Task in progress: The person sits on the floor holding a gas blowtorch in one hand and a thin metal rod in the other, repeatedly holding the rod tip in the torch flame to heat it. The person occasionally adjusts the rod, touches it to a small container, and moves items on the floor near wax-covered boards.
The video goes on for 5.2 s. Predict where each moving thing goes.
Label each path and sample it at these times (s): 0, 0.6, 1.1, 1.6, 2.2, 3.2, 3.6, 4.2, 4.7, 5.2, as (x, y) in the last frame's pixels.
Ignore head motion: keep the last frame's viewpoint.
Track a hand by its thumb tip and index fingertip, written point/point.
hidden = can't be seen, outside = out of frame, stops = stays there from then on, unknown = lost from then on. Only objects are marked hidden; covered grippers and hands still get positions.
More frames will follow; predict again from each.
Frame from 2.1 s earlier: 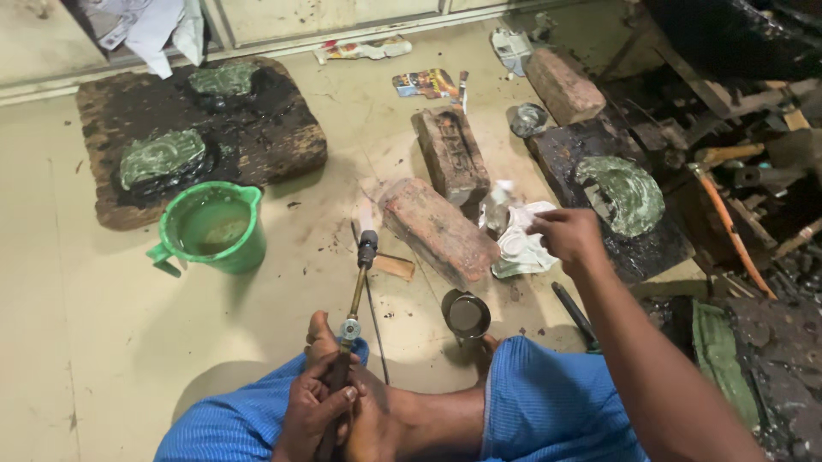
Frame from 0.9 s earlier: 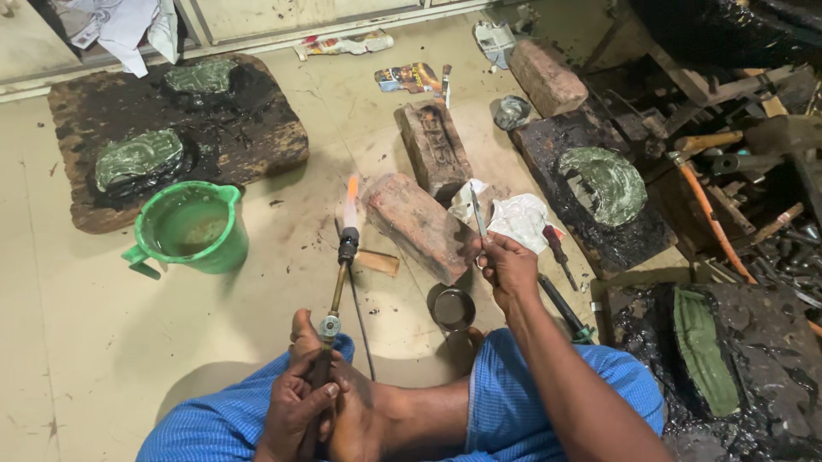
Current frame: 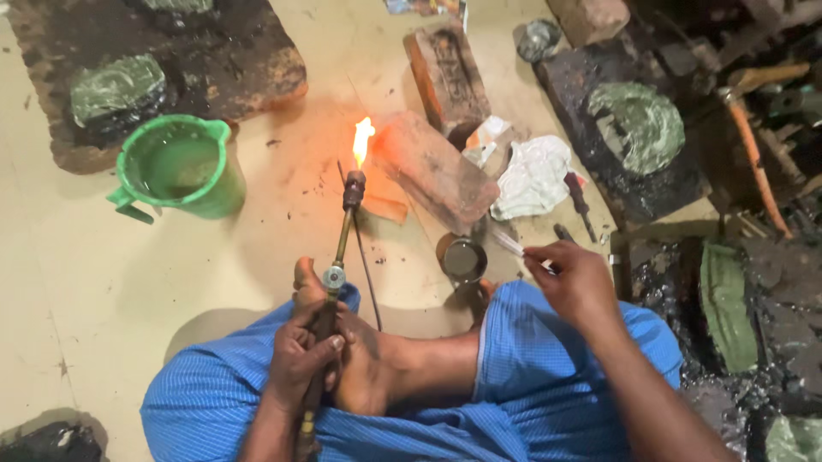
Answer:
thin metal tweezers: (516, 248) (490, 268) (496, 261) (487, 271) (532, 211) (504, 153) stops
right hand: (529, 262)/(528, 252) (509, 279)/(504, 272) (513, 272)/(509, 266) (502, 287)/(499, 279) (565, 230)/(564, 225) (523, 174)/(522, 175) stops

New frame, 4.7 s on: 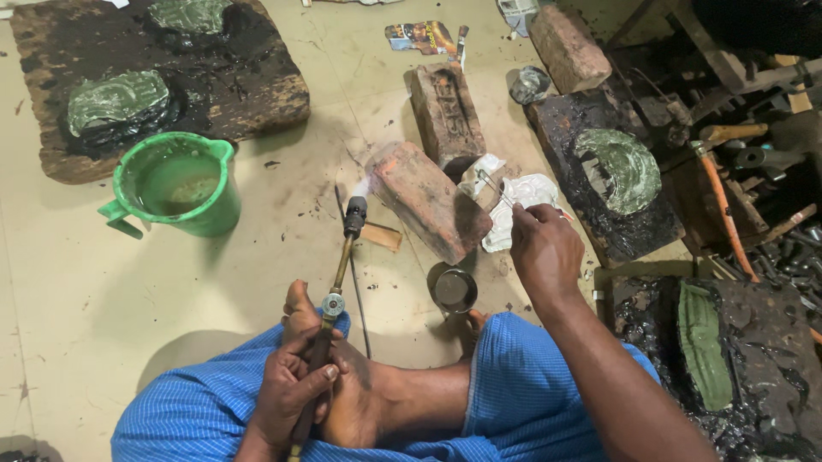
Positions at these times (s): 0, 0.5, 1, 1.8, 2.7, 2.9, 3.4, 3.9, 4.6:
thin metal tweezers: (500, 193) (500, 193) (498, 191) (498, 191) (498, 193) (498, 191) (501, 191) (505, 215) (484, 168)
right hand: (516, 216)/(514, 211) (516, 215)/(515, 210) (516, 214)/(515, 209) (516, 214)/(514, 209) (517, 215)/(513, 207) (517, 214)/(514, 206) (523, 215)/(521, 209) (518, 227)/(523, 224) (499, 181)/(500, 181)

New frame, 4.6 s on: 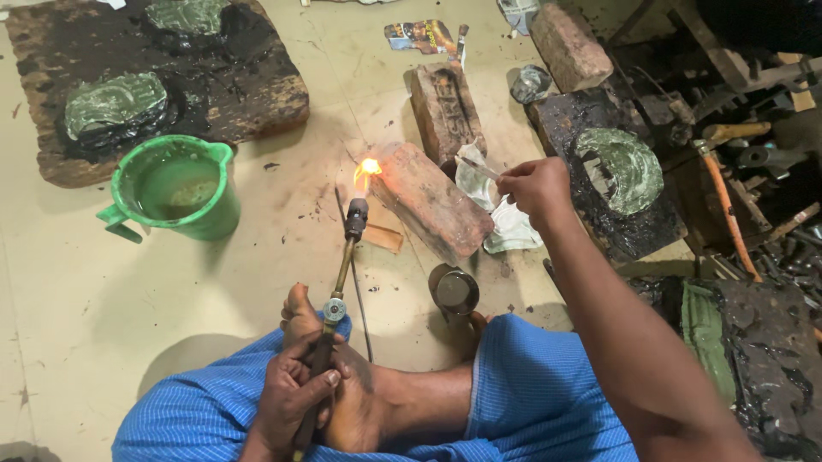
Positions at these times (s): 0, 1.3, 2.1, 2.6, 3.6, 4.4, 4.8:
gas blowtorch: (334, 312) (328, 309) (328, 296) (333, 290) (338, 297) stops
thin metal tweezers: (485, 169) (488, 195) (482, 193) (512, 151) (523, 156) (501, 163) (529, 160)
left hand: (336, 374)/(338, 338) (328, 374)/(331, 336) (336, 360)/(338, 318) (341, 327)/(341, 287) (339, 359)/(339, 309) (337, 361)/(341, 321) (338, 362)/(341, 324)
right hand: (501, 182)/(501, 182) (489, 221)/(489, 217) (482, 215)/(478, 215) (545, 165)/(533, 155) (551, 197)/(544, 169) (523, 195)/(520, 174) (546, 185)/(552, 177)

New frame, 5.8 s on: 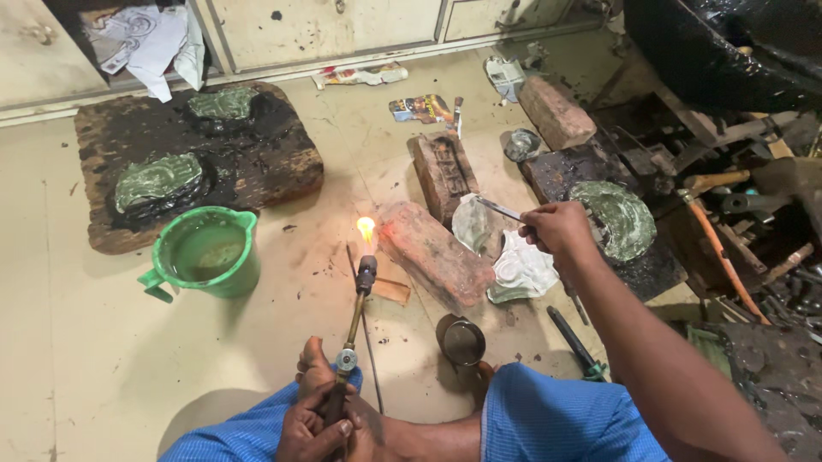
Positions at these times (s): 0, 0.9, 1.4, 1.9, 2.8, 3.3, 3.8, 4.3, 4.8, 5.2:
thin metal tweezers: (502, 210) (508, 235) (501, 251) (496, 255) (491, 278) (478, 264) (487, 276) stops
left hand: (352, 422)/(354, 383) (348, 423)/(350, 385) (337, 425)/(339, 386) (334, 429)/(337, 391) (339, 432)/(342, 393) stops
right hand: (524, 216)/(522, 219) (525, 245)/(521, 245) (520, 271)/(515, 265) (514, 272)/(509, 268) (508, 297)/(512, 288) (490, 280)/(493, 274) (501, 293)/(506, 288) stops

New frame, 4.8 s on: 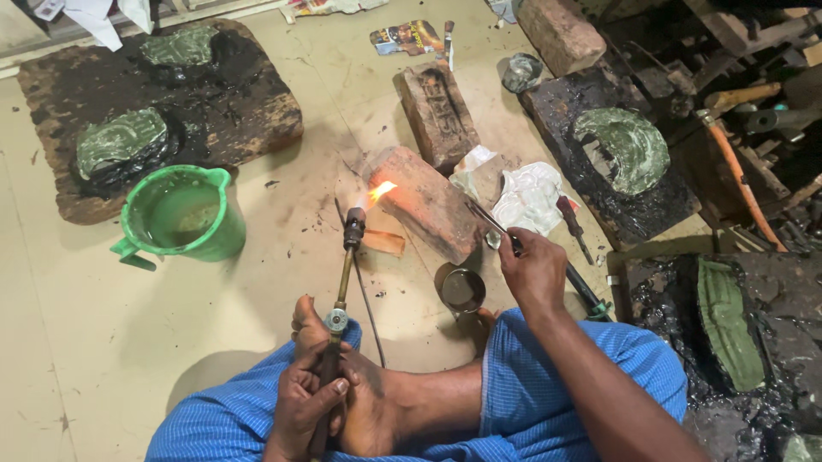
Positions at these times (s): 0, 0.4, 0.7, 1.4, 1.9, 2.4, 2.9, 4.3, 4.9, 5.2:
thin metal tweezers: (489, 219) (489, 219) (488, 217) (490, 186) (484, 243) (477, 220) (465, 208) (468, 207) (487, 189) (487, 190)
right hand: (503, 236)/(510, 229) (500, 235)/(504, 232) (507, 236)/(511, 231) (504, 211)/(507, 204) (495, 257)/(502, 248) (494, 237)/(497, 233) (474, 229)/(478, 223) (480, 233)/(484, 224) (498, 218)/(502, 208) (497, 217)/(504, 207)

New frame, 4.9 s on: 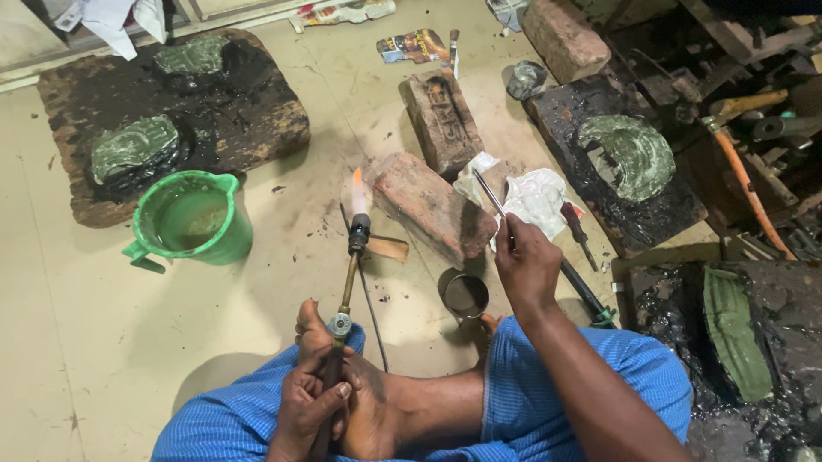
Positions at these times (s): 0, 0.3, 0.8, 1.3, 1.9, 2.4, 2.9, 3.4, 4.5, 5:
gas blowtorch: (340, 325) (340, 325) (340, 325) (340, 325) (340, 325) (341, 325) (340, 326) (339, 327) (340, 326) (370, 328)
thin metal tweezers: (491, 196) (491, 197) (474, 214) (473, 210) (473, 209) (472, 209) (472, 208) (471, 205) (495, 196) (425, 310)
left hand: (346, 388)/(347, 350) (345, 388)/(346, 349) (347, 388)/(348, 349) (345, 388)/(347, 352) (346, 388)/(347, 350) (346, 388)/(348, 351) (346, 390)/(347, 351) (346, 389)/(347, 351) (345, 390)/(348, 351) (370, 386)/(364, 346)
right hand: (502, 225)/(506, 216) (501, 224)/(507, 215) (483, 233)/(488, 228) (484, 233)/(489, 223) (486, 231)/(489, 223) (484, 228)/(488, 221) (485, 225)/(488, 220) (483, 223)/(485, 222) (510, 223)/(516, 213) (453, 346)/(441, 324)

